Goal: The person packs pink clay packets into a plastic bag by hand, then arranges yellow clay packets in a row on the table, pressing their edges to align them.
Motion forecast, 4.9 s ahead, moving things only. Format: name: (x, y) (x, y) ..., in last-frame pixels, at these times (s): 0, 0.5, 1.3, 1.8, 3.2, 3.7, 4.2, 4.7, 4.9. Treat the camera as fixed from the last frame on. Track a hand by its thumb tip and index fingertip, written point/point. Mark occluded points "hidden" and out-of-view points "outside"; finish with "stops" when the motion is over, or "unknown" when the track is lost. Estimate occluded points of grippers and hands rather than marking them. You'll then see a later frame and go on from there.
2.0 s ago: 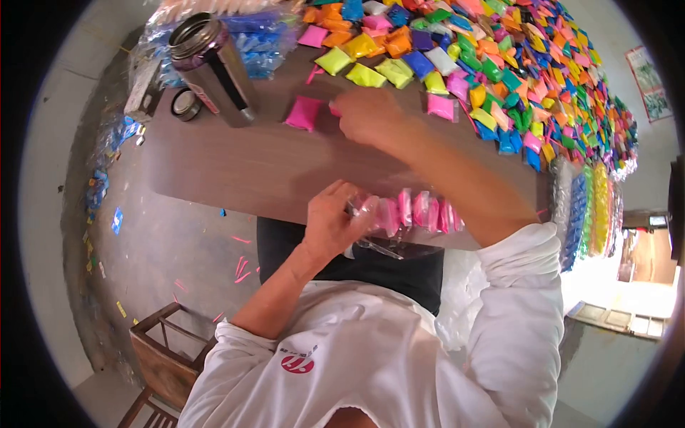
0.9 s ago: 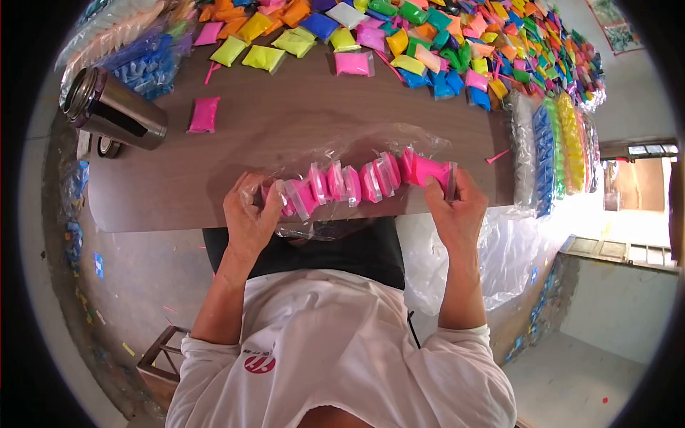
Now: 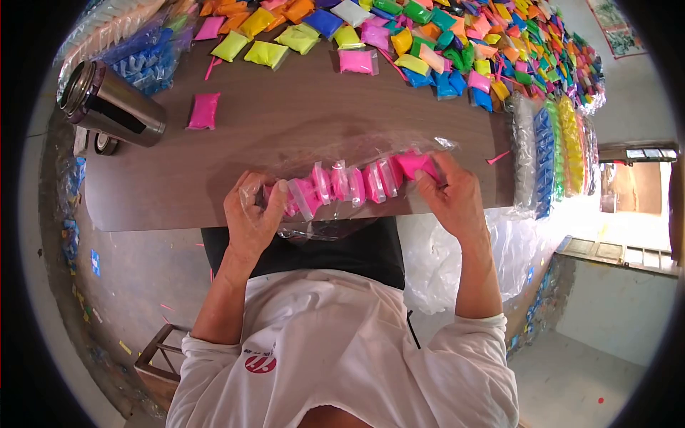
clear plastic bag of pink clay packets: (348, 182) (348, 182) (344, 183) (342, 183) (331, 166) (328, 147) (323, 142) (338, 148) (343, 148)
left hand: (282, 184)/(273, 186) (283, 184)/(274, 180) (282, 186)/(274, 186) (281, 184)/(276, 183) (267, 146)/(262, 169) (240, 134)/(244, 156) (246, 133)/(237, 156) (252, 134)/(245, 151) (256, 131)/(248, 146)
right hand: (421, 176)/(427, 159) (409, 172)/(419, 155) (414, 163)/(418, 154) (402, 189)/(409, 164) (352, 192)/(339, 148) (347, 148)/(343, 129) (305, 171)/(287, 124) (395, 113)/(396, 81) (388, 154)/(400, 106)

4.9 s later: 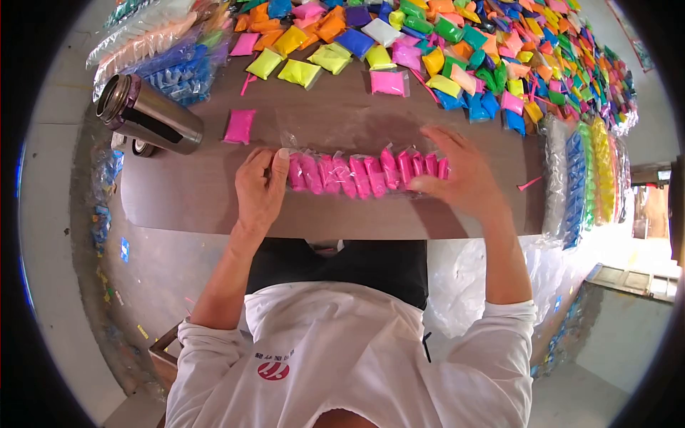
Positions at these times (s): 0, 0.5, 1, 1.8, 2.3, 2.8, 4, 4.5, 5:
clear plastic bag of pink clay packets: (369, 172) (376, 176) (368, 175) (380, 178) (374, 181) (366, 183) (384, 185) (379, 184) (380, 189)
pink clay packet: (239, 126) (239, 126) (239, 126) (239, 126) (239, 126) (239, 126) (400, 143) (393, 169) (399, 179)
left hand: (286, 151)/(279, 164) (323, 143)/(313, 150) (327, 141)/(309, 154) (341, 138)/(316, 151) (329, 150)/(306, 166) (334, 150)/(317, 162) (343, 147)/(324, 162) stops
right hand: (413, 180)/(427, 131) (394, 194)/(410, 145) (377, 195)/(384, 147) (429, 191)/(438, 156) (416, 201)/(419, 155) (382, 179)/(388, 154) (398, 121)/(399, 129) (386, 152)/(394, 145) (391, 157)/(398, 157)

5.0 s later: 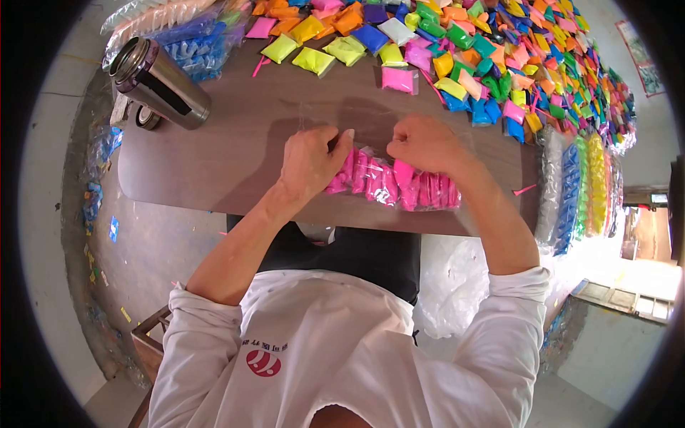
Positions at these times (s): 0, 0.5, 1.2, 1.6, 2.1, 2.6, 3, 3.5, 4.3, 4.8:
left hand: (349, 134)/(328, 149) (350, 134)/(329, 149) (352, 133)/(327, 149) (351, 133)/(327, 149) (351, 132)/(326, 147) (351, 130)/(327, 146) (352, 132)/(327, 150) (351, 135)/(327, 156) (364, 140)/(338, 158) (369, 151)/(344, 163)
right hand: (398, 149)/(403, 150) (399, 162)/(404, 139) (397, 205)/(403, 158) (404, 213)/(411, 160) (407, 201)/(405, 167) (408, 196)/(408, 168) (381, 206)/(381, 152) (367, 197)/(373, 172) (413, 207)/(423, 162) (430, 193)/(434, 153)

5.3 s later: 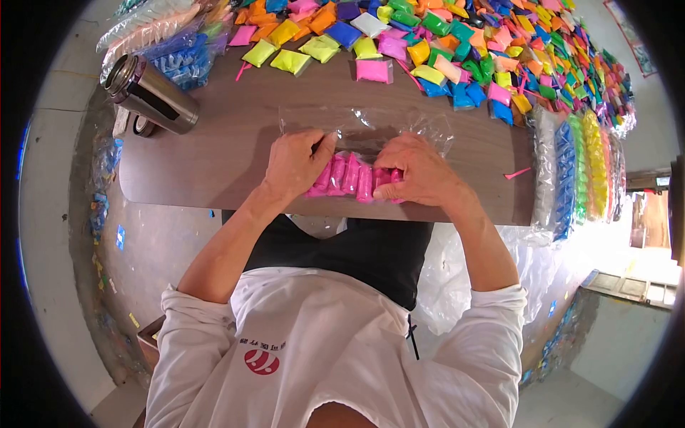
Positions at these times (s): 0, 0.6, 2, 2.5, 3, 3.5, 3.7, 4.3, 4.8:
left hand: (335, 137)/(315, 150) (331, 136)/(312, 149) (330, 136)/(311, 149) (331, 135)/(310, 150) (331, 136)/(313, 150) (333, 134)/(316, 152) (336, 132)/(317, 152) (338, 141)/(320, 148) (356, 169)/(338, 162)
right hand: (379, 196)/(379, 167) (414, 184)/(427, 144) (428, 175)/(434, 143) (406, 187)/(415, 159) (385, 189)/(395, 142) (343, 185)/(345, 158) (344, 187)/(346, 163) (395, 176)/(403, 145) (399, 170)/(404, 164)

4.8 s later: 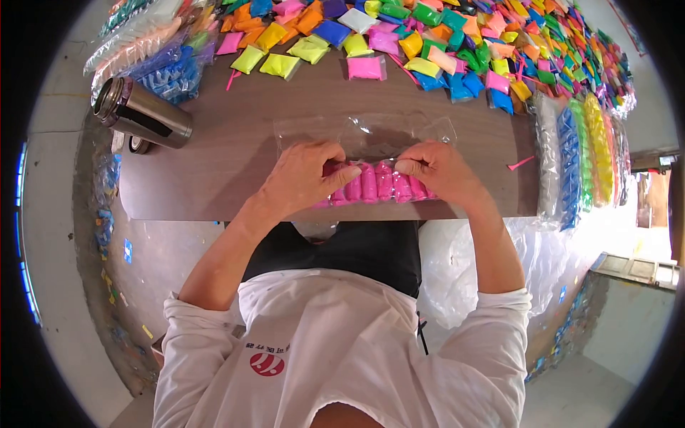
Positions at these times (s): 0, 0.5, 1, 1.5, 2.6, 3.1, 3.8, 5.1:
left hand: (354, 173)/(335, 166) (346, 158)/(328, 163) (342, 157)/(323, 164) (357, 155)/(347, 150) (357, 171)/(345, 172) (354, 171)/(344, 174) (355, 173)/(343, 176) (364, 182)/(356, 177)
right hand: (398, 169)/(403, 163) (407, 150)/(415, 146) (351, 194)/(364, 163) (352, 187)/(366, 161) (432, 175)/(430, 164) (410, 176)/(409, 168) (442, 166)/(443, 165) (378, 187)/(384, 170)

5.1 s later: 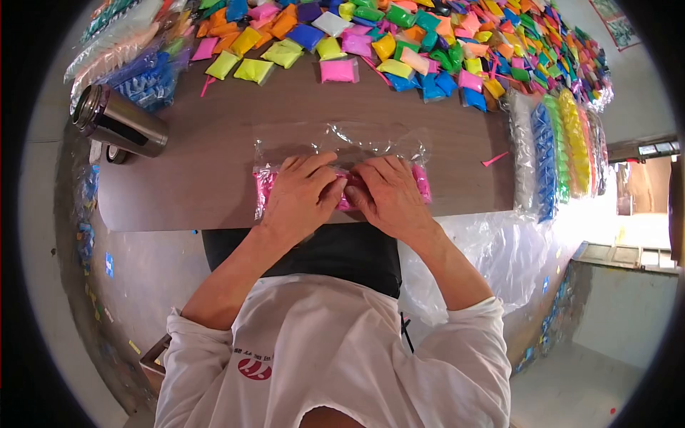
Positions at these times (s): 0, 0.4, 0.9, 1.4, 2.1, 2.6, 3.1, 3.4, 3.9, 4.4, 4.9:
clear plastic bag of pink clay packets: (344, 183) (342, 185) (345, 185) (342, 185) (336, 184) (338, 187) (339, 190) (333, 194) (334, 192) stops
left hand: (338, 184)/(331, 179) (330, 188)/(320, 186) (328, 185)/(317, 187) (329, 182)/(317, 186) (329, 185)/(316, 186) (330, 184)/(315, 188) (329, 185)/(315, 190) (313, 193)/(304, 193) (228, 158)/(239, 177) (260, 182)/(255, 191) (259, 181)/(253, 188)
right hand: (353, 189)/(358, 172) (361, 181)/(361, 170) (413, 177)/(417, 162) (417, 173)/(417, 169) (385, 153)/(390, 134) (347, 141)/(353, 137) (353, 178)/(356, 172) (359, 189)/(355, 183) (358, 197)/(350, 191) (375, 198)/(375, 187) (362, 221)/(369, 184)

